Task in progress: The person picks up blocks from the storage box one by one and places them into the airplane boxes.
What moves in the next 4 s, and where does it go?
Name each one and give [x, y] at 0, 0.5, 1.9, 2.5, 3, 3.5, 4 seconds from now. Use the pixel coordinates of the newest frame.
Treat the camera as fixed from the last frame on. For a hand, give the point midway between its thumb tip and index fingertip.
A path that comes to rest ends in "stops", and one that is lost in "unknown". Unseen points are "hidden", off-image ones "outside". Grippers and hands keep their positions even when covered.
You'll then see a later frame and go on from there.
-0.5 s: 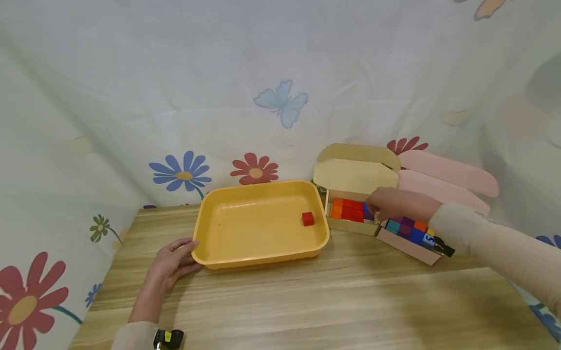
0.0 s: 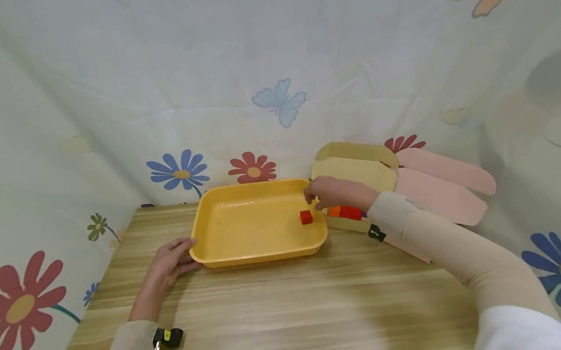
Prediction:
red cube block: [306, 217] [306, 217] [306, 201] [410, 222] [424, 239] hidden hidden
right hand: [307, 206] [295, 213] [300, 204] [396, 224] [413, 242] [415, 244] [404, 234]

